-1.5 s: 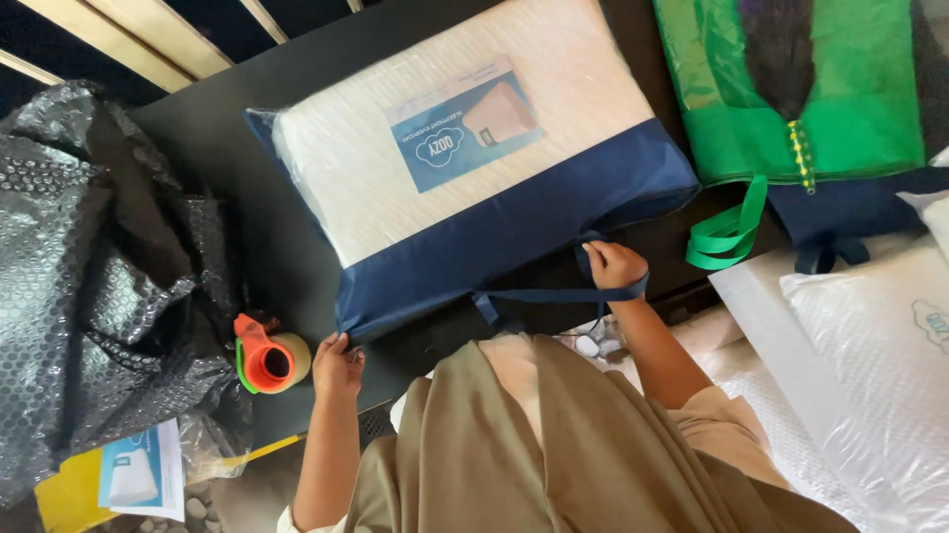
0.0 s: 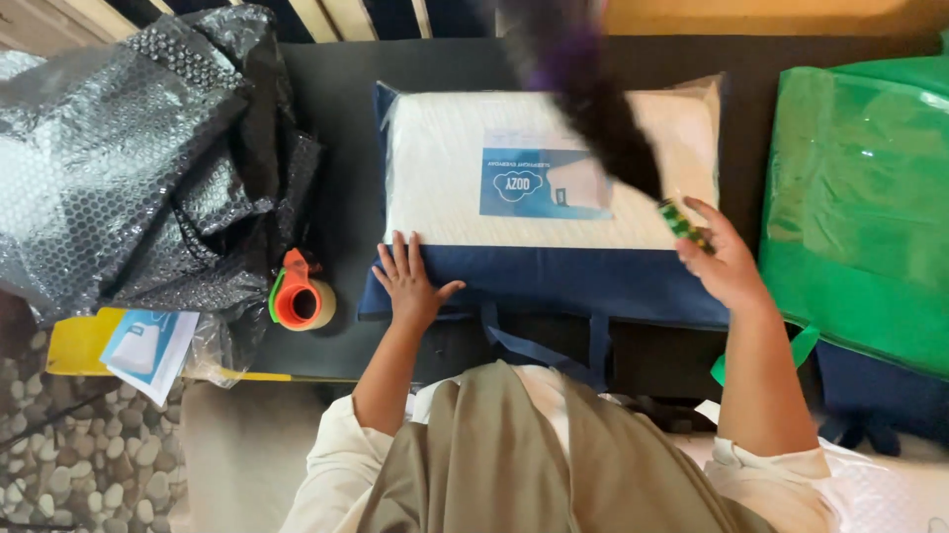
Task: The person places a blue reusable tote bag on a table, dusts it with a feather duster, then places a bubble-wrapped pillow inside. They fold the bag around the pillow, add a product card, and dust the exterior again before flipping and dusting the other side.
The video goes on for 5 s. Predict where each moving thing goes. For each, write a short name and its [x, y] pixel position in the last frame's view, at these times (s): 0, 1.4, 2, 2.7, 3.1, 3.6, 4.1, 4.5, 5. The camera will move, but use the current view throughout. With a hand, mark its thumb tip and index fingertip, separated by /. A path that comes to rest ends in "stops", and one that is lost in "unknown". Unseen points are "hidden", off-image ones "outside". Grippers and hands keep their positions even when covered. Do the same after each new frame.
feather duster with green handle: [596, 111] [478, 197] [583, 182] [655, 140] [590, 182] [628, 239] [649, 243] [745, 189] [859, 211]
left hand: [460, 287]/[411, 234] [454, 282]/[413, 239] [487, 265]/[446, 213] [482, 266]/[447, 217] [482, 266]/[446, 218] [480, 265]/[446, 218] [478, 264]/[444, 217] [479, 265]/[444, 217] [443, 256]/[416, 218]
right hand: [681, 244]/[690, 200] [601, 220]/[595, 202] [703, 231]/[693, 218] [710, 217]/[705, 199] [700, 248]/[697, 230] [751, 308]/[742, 285] [757, 332]/[747, 307] [778, 312]/[785, 288] [819, 299]/[840, 296]

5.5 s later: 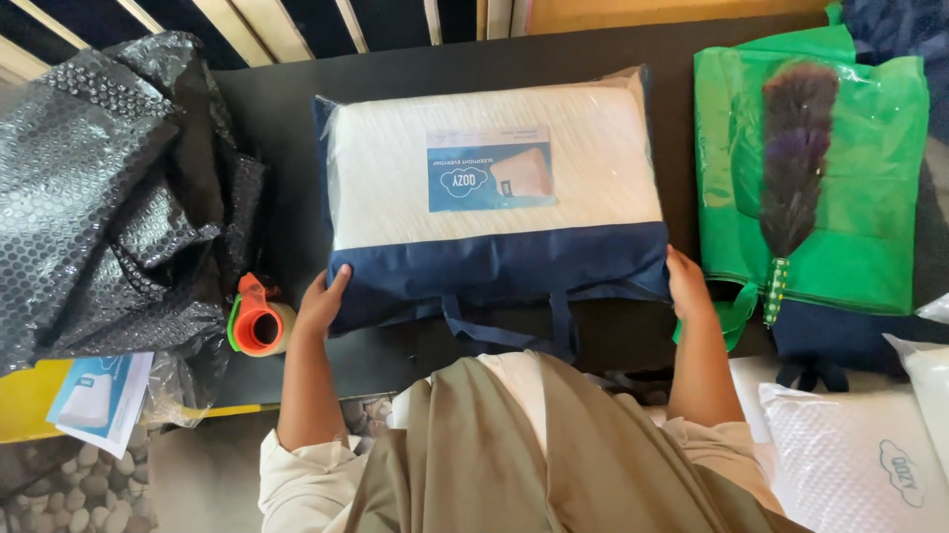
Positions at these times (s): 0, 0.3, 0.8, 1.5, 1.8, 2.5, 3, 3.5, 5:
blue tote bag with white pillow inside: [494, 200] [521, 235] [509, 171] [505, 187] stops
feather duster with green handle: [793, 185] [793, 185] [793, 185] [795, 174] [779, 154] [483, 118] [459, 140] [426, 186] [532, 169]
left hand: [350, 261]/[335, 267] [263, 321]/[254, 281] [375, 246]/[332, 219] [357, 272]/[337, 267] [359, 272]/[338, 267] [426, 296]/[384, 253] stops
right hand: [665, 246]/[658, 248] [889, 206]/[794, 241] [650, 231]/[696, 202] [761, 259]/[814, 252] [749, 246]/[761, 236] [565, 192]/[561, 179] [556, 200]/[551, 188] [542, 215]/[533, 203] [652, 245]/[645, 230]

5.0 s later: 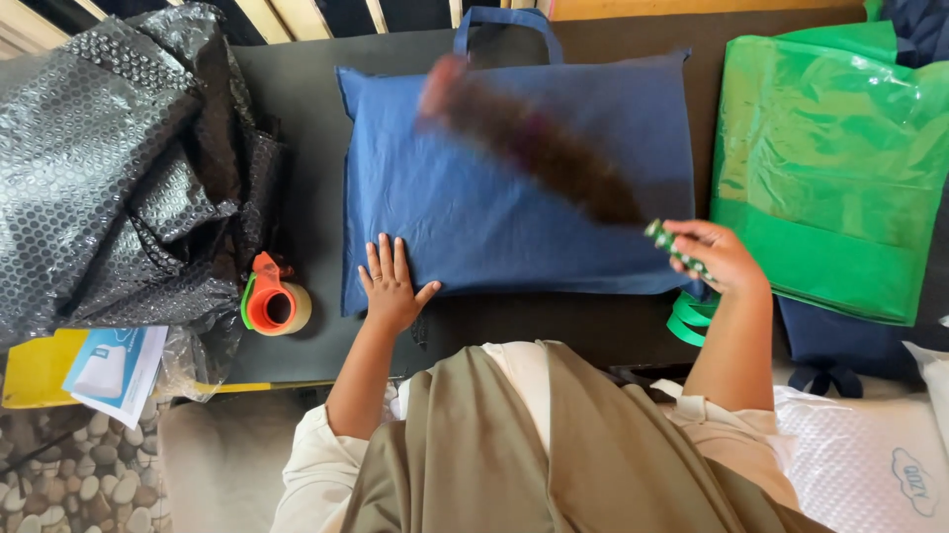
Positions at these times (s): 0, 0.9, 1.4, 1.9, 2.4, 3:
feather duster with green handle: [556, 160] [693, 179] [632, 214] [592, 243] [709, 251] [710, 231]
left hand: [439, 285]/[397, 241] [439, 284]/[395, 241] [438, 283]/[394, 241] [436, 284]/[393, 241] [435, 287]/[393, 241] [404, 240]/[362, 243]
right hand: [674, 242]/[668, 226] [756, 278]/[753, 265] [737, 295]/[733, 275] [716, 304]/[702, 289] [714, 318]/[724, 300] [680, 244]/[686, 249]

